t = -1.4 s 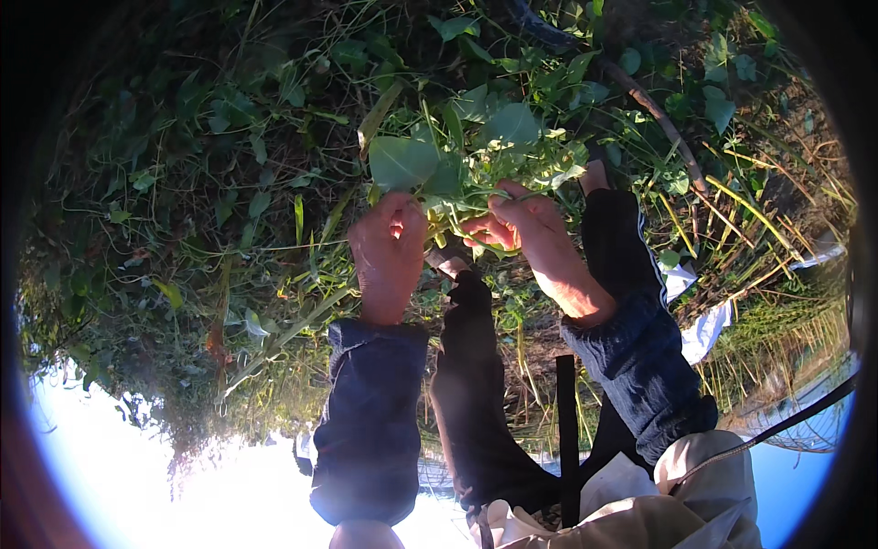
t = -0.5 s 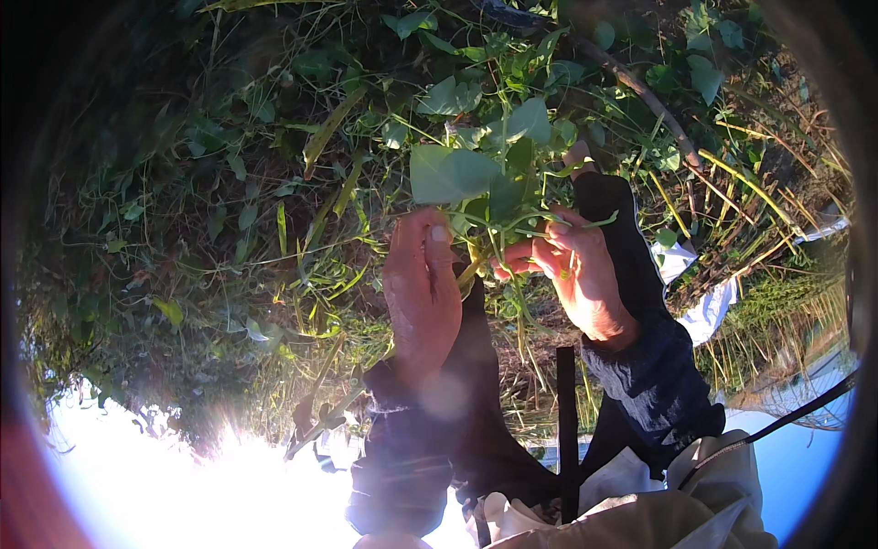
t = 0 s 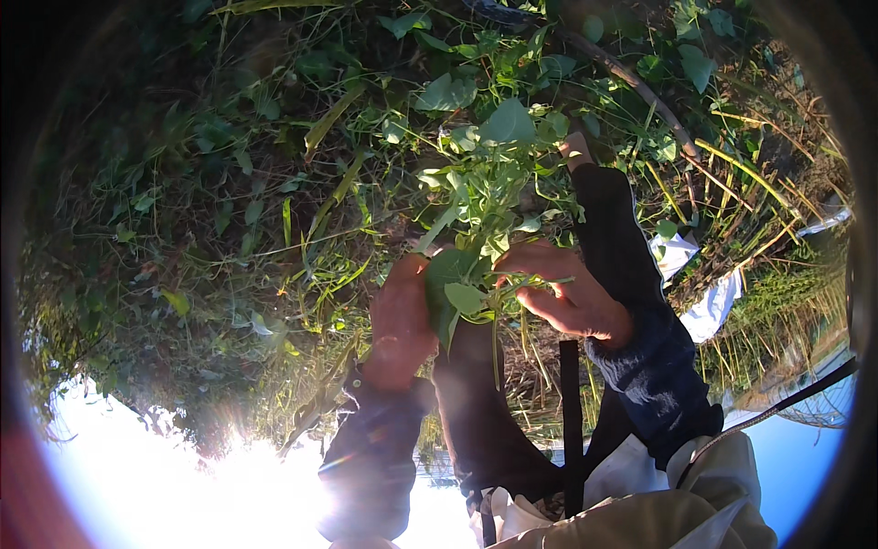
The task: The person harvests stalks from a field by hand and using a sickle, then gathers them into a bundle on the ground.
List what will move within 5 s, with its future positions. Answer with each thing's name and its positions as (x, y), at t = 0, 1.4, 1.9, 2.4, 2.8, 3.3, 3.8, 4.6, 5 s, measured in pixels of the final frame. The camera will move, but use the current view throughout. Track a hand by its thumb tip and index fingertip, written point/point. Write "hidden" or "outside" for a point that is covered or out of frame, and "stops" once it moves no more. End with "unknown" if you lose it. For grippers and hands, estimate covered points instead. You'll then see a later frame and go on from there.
green sesame stalk with pods: (446, 281) (386, 293) (428, 272) (415, 330) (417, 237) (441, 231) (473, 234) (475, 319) (480, 328)
large tangle of leafy vine: (483, 213) (451, 186) (458, 194) (442, 173) (424, 186) (438, 167) (501, 166) (496, 169) (506, 172)
left hand: (450, 287)/(447, 263) (381, 404)/(386, 397) (419, 274)/(423, 269) (422, 236)/(446, 242) (424, 244)/(411, 210) (448, 261)/(451, 217) (470, 247)/(465, 216) (477, 248)/(479, 219) (475, 240)/(477, 208)
right hand: (517, 294)/(497, 272) (427, 322)/(425, 303) (441, 335)/(433, 316) (431, 346)/(424, 339) (477, 277)/(466, 265) (477, 183)/(475, 164) (518, 226)/(499, 247) (484, 245)/(490, 232) (523, 286)/(527, 276)

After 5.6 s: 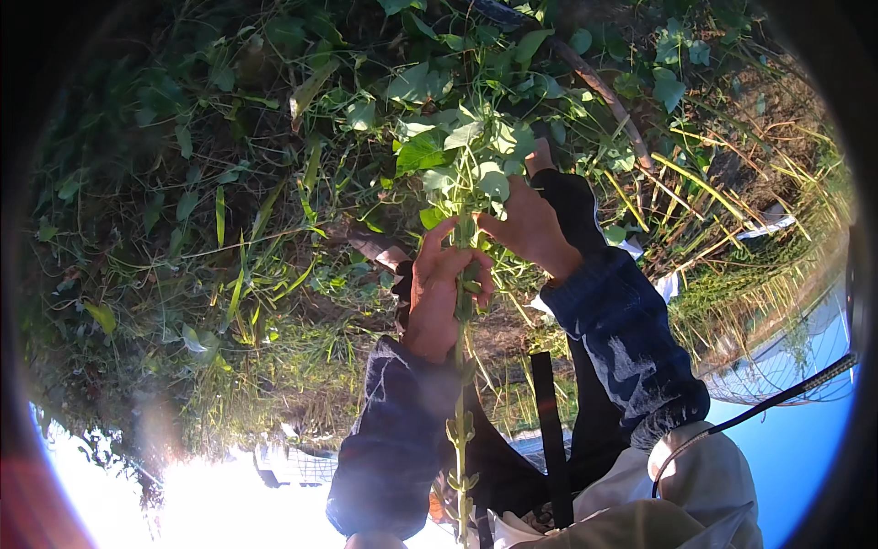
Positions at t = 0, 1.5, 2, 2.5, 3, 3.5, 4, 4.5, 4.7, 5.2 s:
green sesame stalk with pods: (462, 329) (427, 244) (456, 248) (437, 258) (457, 232) (462, 253) (484, 283) (508, 294) (532, 291) (494, 293)
large tangle of leafy vine: (466, 158) (487, 172) (518, 156) (472, 161) (485, 148) (490, 160) (494, 134) (495, 138) (545, 125) (460, 146)
left hand: (464, 245)/(464, 218) (391, 166)/(402, 165) (472, 182)/(486, 184) (461, 207)/(463, 202) (457, 213)/(448, 193) (413, 164)/(409, 170) (421, 118)/(419, 107) (423, 123)/(428, 98) (494, 185)/(484, 157) (364, 172)/(365, 169)
right hand: (484, 219)/(487, 192) (520, 191)/(509, 179) (561, 183)/(550, 168) (440, 269)/(439, 253) (467, 210)/(464, 215) (483, 203)/(476, 213) (495, 197)/(490, 206) (508, 188)/(502, 198) (543, 169)/(533, 180) (503, 195)/(495, 200)

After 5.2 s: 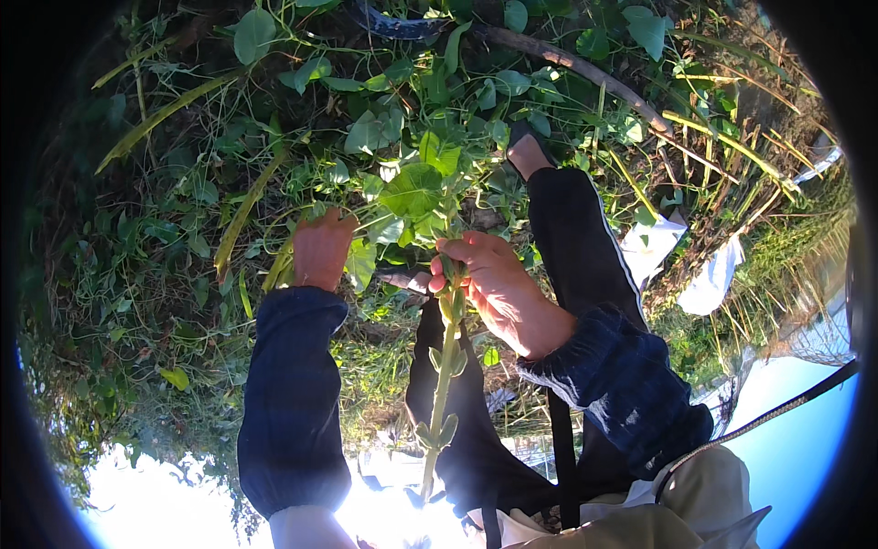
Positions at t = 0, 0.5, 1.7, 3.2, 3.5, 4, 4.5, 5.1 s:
green sesame stalk with pods: (449, 343) (413, 329) (389, 264) (353, 516) outside outside outside outside
large tangle of leafy vine: (412, 192) (448, 144) (387, 169) (376, 477) outside outside hidden outside
left hand: (346, 235)/(346, 232) (416, 60)/(423, 55) (365, 328)/(366, 321) outside outside outside outside outside
right hand: (444, 243)/(439, 249) (413, 246)/(416, 239) (443, 171)/(457, 159) (477, 346)/(478, 332) outside outside outside outside

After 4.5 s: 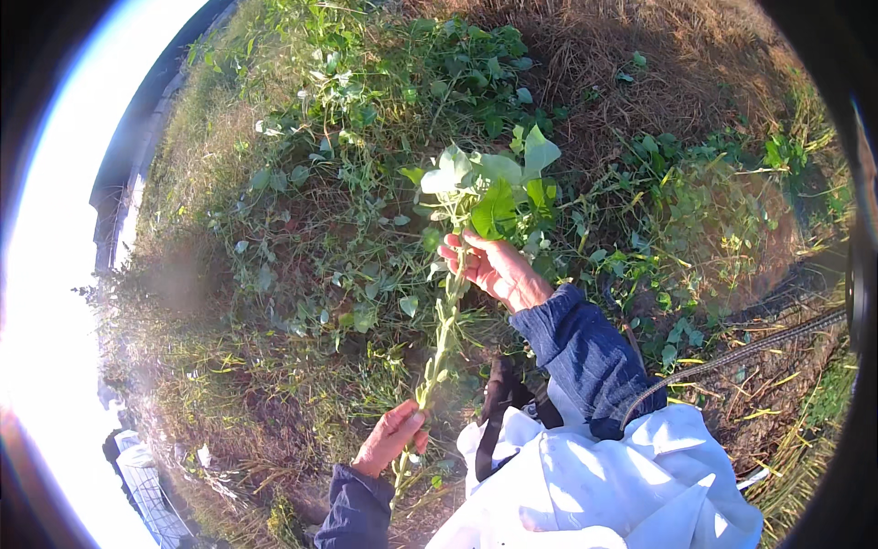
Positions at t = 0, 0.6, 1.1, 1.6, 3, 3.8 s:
green sesame stalk with pods: (444, 329) (415, 277) (427, 281) (443, 297) (466, 304) (337, 305)
large tangle of leafy vine: (491, 185) (422, 196) (414, 243) (446, 232) (473, 211) (608, 149)
left hand: (420, 414)/(430, 409) (420, 298)/(430, 287) (428, 318)/(423, 304) (434, 325)/(430, 312) (458, 358)/(465, 341) (342, 398)/(351, 385)
right hand: (471, 229)/(461, 233) (455, 235)/(448, 230) (441, 260)/(443, 244) (463, 263)/(451, 253) (508, 210)/(511, 205) (614, 145)/(614, 143)

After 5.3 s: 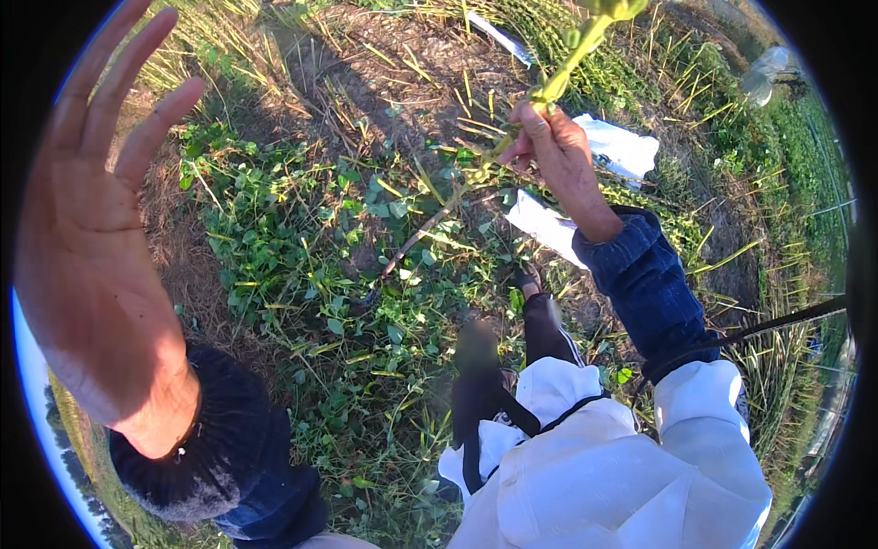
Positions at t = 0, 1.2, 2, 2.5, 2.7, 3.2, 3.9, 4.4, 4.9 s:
green sesame stalk with pods: (538, 107) (526, 126) hidden hidden hidden hidden hidden hidden hidden
dry brown sesame stalk: hidden hidden hidden (329, 186) (356, 163) (359, 134) (322, 113) (325, 127) (319, 128)
thin vine with heart-shaped leaves: hidden hidden hidden (338, 146) (367, 138) (357, 140) (302, 146) (306, 149) (290, 157)
small leafy vine sprig: hidden hidden hidden hidden hidden (337, 114) (280, 118) (242, 118) hidden
left hand: (96, 104)/(148, 24) (370, 366)/(371, 367) (329, 256)/(325, 255) (292, 241)/(289, 236) (284, 241)/(281, 236) (293, 242)/(292, 237) (287, 122)/(291, 120) (253, 140)/(246, 137) (296, 165)/(301, 157)
right hand: (529, 115)/(510, 120) (545, 135)/(543, 138) (496, 303)/(503, 308) (403, 208)/(407, 216) (349, 176)/(351, 178) (319, 130)/(317, 138) (301, 137)/(299, 138) (309, 143)/(307, 143) (301, 137)/(296, 138)

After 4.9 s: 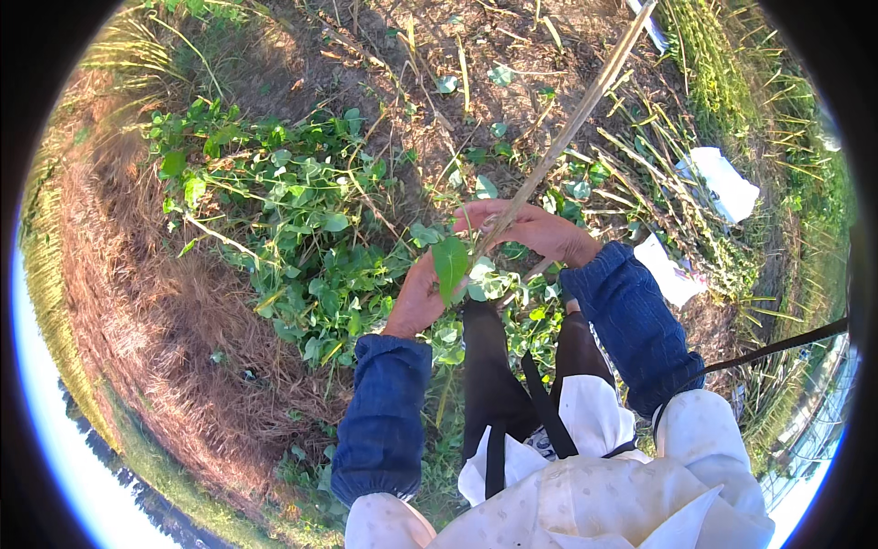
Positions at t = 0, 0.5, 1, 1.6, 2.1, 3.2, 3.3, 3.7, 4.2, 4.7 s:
dry brown sesame stalk: (510, 209) (498, 217) (462, 203) (435, 205) (462, 204) (486, 228) (489, 254) (251, 319) (251, 508) outside
thin vine with heart-shaped leaves: (456, 268) (433, 265) (433, 244) (468, 246) (436, 221) (396, 304) (413, 308) (540, 193) (587, 233) (571, 370)
left hand: (467, 280)/(468, 256) (447, 288)/(453, 279) (438, 261)/(441, 249) (418, 254)/(426, 245) (414, 271)/(409, 239) (416, 316)/(416, 296) (417, 331)/(417, 312) (299, 352)/(301, 339) (273, 483)/(270, 475) outside/(396, 548)
right hand: (488, 241)/(462, 223) (467, 233)/(437, 244) (480, 239)/(479, 224) (498, 211)/(479, 225) (465, 176)/(445, 189) (482, 282)/(473, 256) (456, 303)/(443, 281) (558, 165)/(556, 175) (602, 209)/(599, 239) (617, 334)/(614, 321)

